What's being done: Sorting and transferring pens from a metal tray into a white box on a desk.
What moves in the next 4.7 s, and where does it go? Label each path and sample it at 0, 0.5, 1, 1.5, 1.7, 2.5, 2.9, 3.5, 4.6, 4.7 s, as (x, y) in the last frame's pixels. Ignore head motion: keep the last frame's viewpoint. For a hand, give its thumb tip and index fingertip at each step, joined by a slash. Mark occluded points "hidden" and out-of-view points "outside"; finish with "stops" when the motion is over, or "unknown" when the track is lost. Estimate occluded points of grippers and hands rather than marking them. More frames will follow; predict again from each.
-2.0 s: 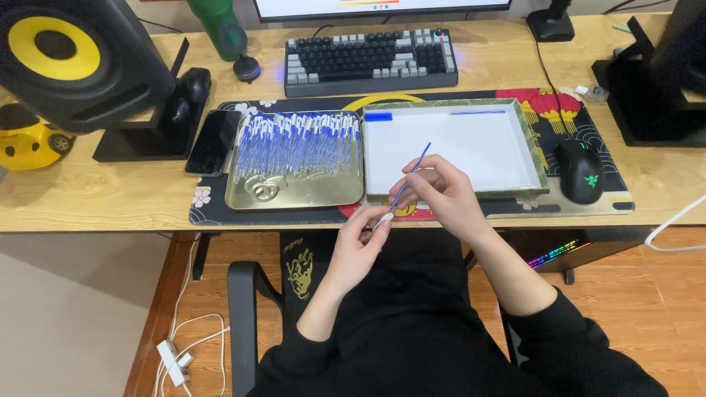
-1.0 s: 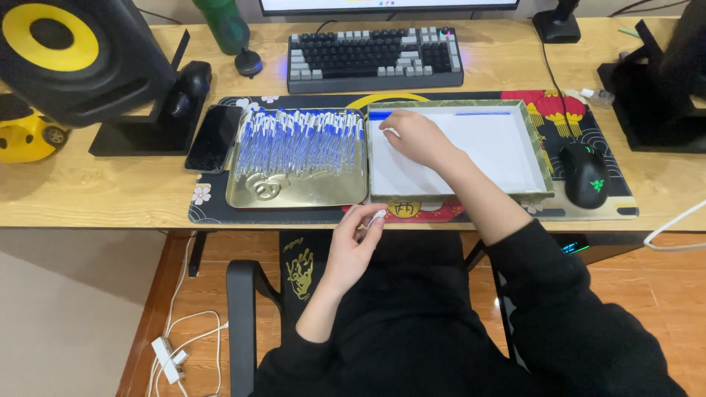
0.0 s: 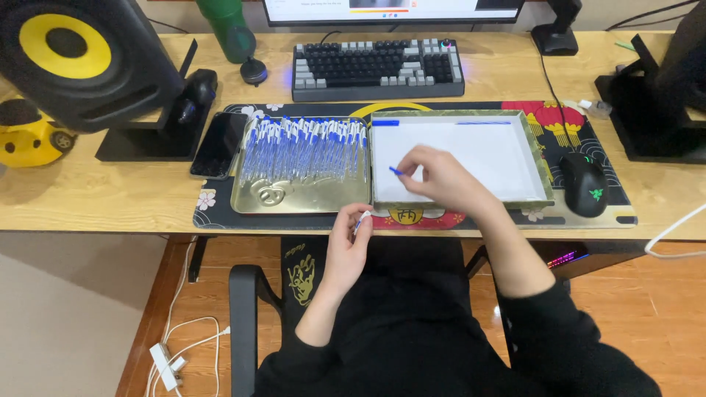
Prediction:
clear pen with white clip: (360, 223) (393, 248) (386, 240) (391, 245) (390, 243) (389, 244) (389, 244) (390, 245) (380, 228) (379, 226)
short blue pen plunger: (397, 172) (427, 237) (418, 225) (420, 229) (419, 227) (410, 233) (407, 233) hidden hidden hidden
left hand: (369, 218)/(371, 207) (412, 246)/(418, 236) (406, 241)/(408, 225) (406, 243)/(409, 231) (405, 243)/(407, 233) (405, 241)/(406, 234) (404, 242)/(405, 234) (404, 243)/(406, 236) (379, 226)/(389, 239) (384, 226)/(392, 222)
right hand: (402, 178)/(394, 171) (414, 247)/(408, 239) (403, 236)/(403, 230) (406, 237)/(407, 235) (406, 236)/(407, 235) (419, 230)/(413, 225) (411, 235)/(406, 230) (409, 238)/(407, 235) (413, 233)/(401, 235) (413, 232)/(400, 236)

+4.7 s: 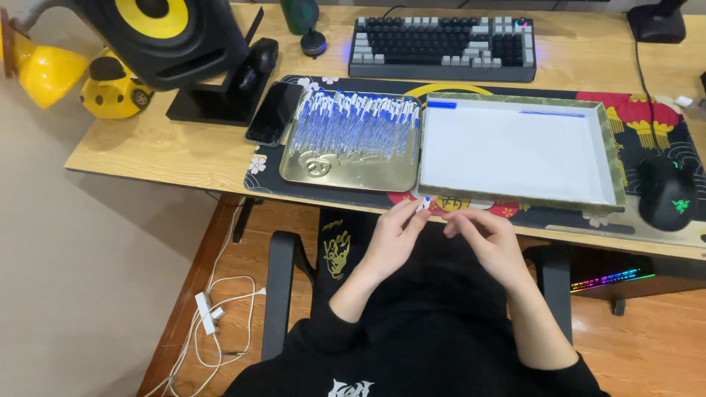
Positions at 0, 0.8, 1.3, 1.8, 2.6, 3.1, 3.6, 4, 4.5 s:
clear pen with white clip: (422, 206) (434, 211) (408, 189) (322, 98) hidden hidden hidden hidden hidden
blue and white retractable pen: hidden hidden hidden hidden (520, 210) (631, 189) outside (696, 137) hidden
clear pen with white clip: hidden hidden hidden hidden (405, 134) (392, 134) (369, 174) (383, 175) (396, 201)
left hand: (428, 207)/(436, 205) (431, 214)/(440, 205) (406, 196)/(415, 185) (322, 118)/(317, 100) (415, 112)/(403, 111) (396, 110)/(398, 109) (375, 178)/(372, 172) (380, 179)/(385, 171) (383, 187)/(379, 182)
right hand: (457, 217)/(443, 219) (462, 221)/(445, 205) (488, 215)/(471, 201) (521, 191)/(507, 179) (537, 186)/(512, 196) (607, 175)/(592, 173) (705, 152)/outside (677, 137)/(692, 149) (614, 187)/(599, 234)

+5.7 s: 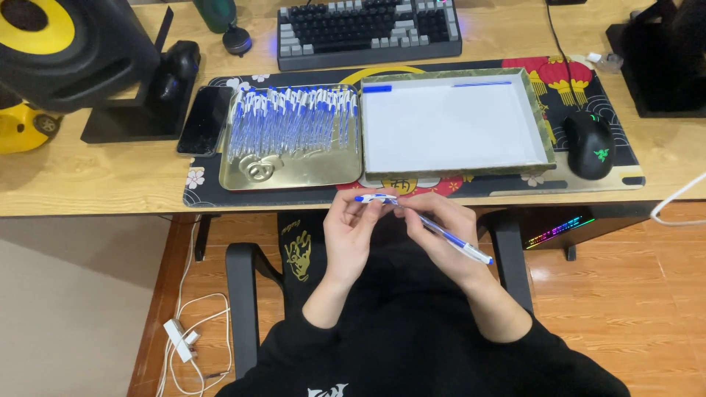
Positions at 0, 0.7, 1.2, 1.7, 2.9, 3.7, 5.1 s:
blue and white retractable pen: (450, 237) (433, 239) (457, 175) (389, 103) (422, 206) (434, 169) (399, 154)
clear pen with white clip: (386, 201) (390, 207) (397, 209) (390, 204) (384, 205) (396, 121) (377, 159)
thin blue ink refill: hidden hidden hidden hidden hidden (387, 178) (356, 163)
short blue pen plunger: hidden hidden (417, 147) (376, 100) (377, 92) stops
left hand: (379, 201)/(374, 189) (399, 213)/(388, 204) (402, 216)/(401, 204) (398, 212)/(396, 202) (344, 187)/(346, 184) (383, 202)/(387, 191) (358, 191)/(363, 181)
right hand: (402, 209)/(396, 203) (394, 208)/(389, 197) (407, 140)/(408, 135) (382, 90)/(380, 87) (384, 187)/(365, 177) (388, 131)/(380, 124) (380, 168)/(372, 168)

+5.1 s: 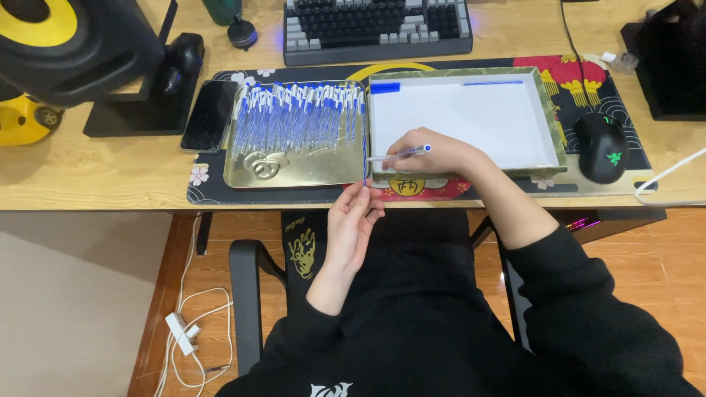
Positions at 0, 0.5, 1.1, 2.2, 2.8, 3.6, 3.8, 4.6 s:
blue and white retractable pen: (408, 152) (424, 178) (506, 93) (519, 143) (537, 162) (534, 161) (546, 146) (494, 209)
clear pen with white clip: (386, 158) (389, 177) hidden (494, 142) (504, 162) (511, 163) (526, 166) (526, 166)
thin blue ink refill: (365, 162) (363, 165) (488, 83) (498, 84) stops
left hand: (366, 190)/(371, 180) (375, 194)/(378, 185) (359, 182)/(374, 166) (344, 180)/(364, 172) (320, 166)/(337, 160) (325, 131)/(331, 126) (336, 135)/(331, 125) (339, 195)/(343, 190)
right hand: (388, 166)/(380, 167) (379, 179)/(361, 171) (508, 88)/(515, 90) (501, 145)/(494, 139) (508, 159)/(510, 163) (512, 164)/(506, 165) (516, 139)/(512, 133) (459, 181)/(439, 173)

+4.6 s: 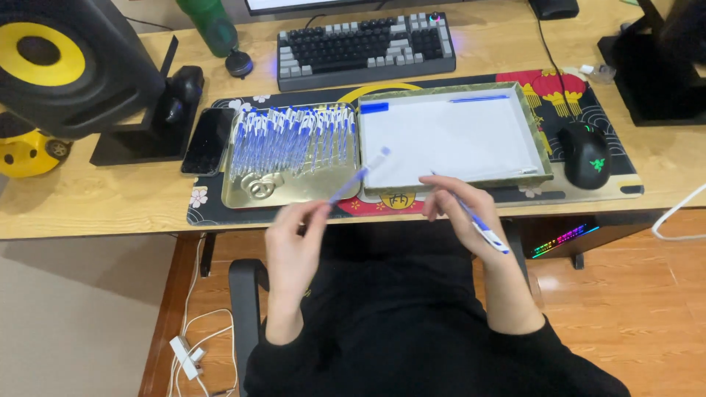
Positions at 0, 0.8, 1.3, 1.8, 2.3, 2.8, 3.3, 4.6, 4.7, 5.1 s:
blue and white retractable pen: (472, 216) (462, 257) (429, 256) (422, 254) (424, 254) (411, 261) (420, 256) (413, 256) stops
clear pen with white clip: (360, 176) (380, 226) (366, 217) (359, 213) (363, 215) (369, 226) (376, 226) (352, 217) (352, 217) (358, 214)
left hand: (324, 210)/(328, 205) (374, 218)/(376, 202) (363, 219)/(357, 204) (349, 218)/(348, 207) (356, 221)/(352, 213) (381, 227)/(370, 219) (385, 228)/(381, 216) (341, 223)/(339, 212) stops
right hand: (437, 191)/(419, 185) (437, 224)/(396, 206) (382, 237)/(379, 226) (373, 224)/(372, 217) (375, 227)/(371, 221) (376, 226)/(369, 216) (379, 223)/(377, 219) (364, 232)/(365, 222) (366, 229)/(365, 220) (362, 231)/(359, 222)

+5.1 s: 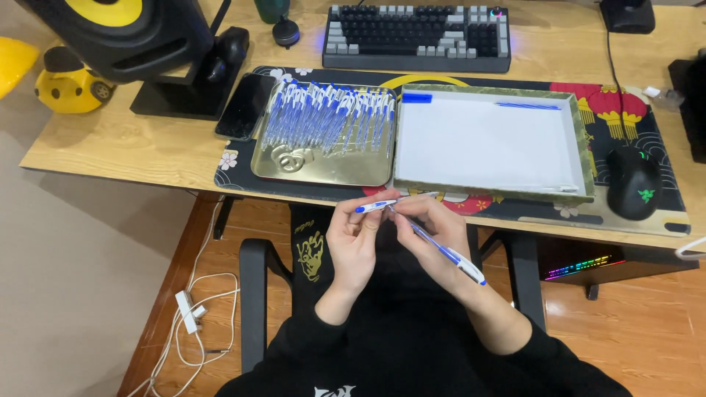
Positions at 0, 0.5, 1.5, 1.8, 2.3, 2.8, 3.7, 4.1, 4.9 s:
blue and white retractable pen: (446, 250) (452, 250) (490, 267) (451, 136) (435, 126) (423, 121) (456, 242) (439, 230) (544, 135)
clear pen with white clip: (394, 202) (399, 202) (410, 212) (400, 208) (398, 205) (405, 208) (409, 237) (406, 202) (521, 113)
short blue pen plunger: hidden hidden (456, 213) (430, 107) (414, 100) (406, 102) (422, 104) stops
left hand: (379, 208)/(376, 197) (384, 212)/(381, 201) (412, 218)/(414, 207) (401, 214)/(403, 200) (398, 212)/(401, 197) (405, 217)/(409, 205) (376, 199)/(383, 198) (392, 203)/(401, 203) (390, 203)/(398, 203)
right hand: (394, 219)/(393, 210) (398, 219)/(399, 213) (467, 215)/(446, 211) (432, 108)/(428, 109) (427, 94)/(427, 93) (411, 90)/(413, 94) (424, 220)/(416, 207) (403, 208)/(401, 200) (512, 127)/(507, 117)

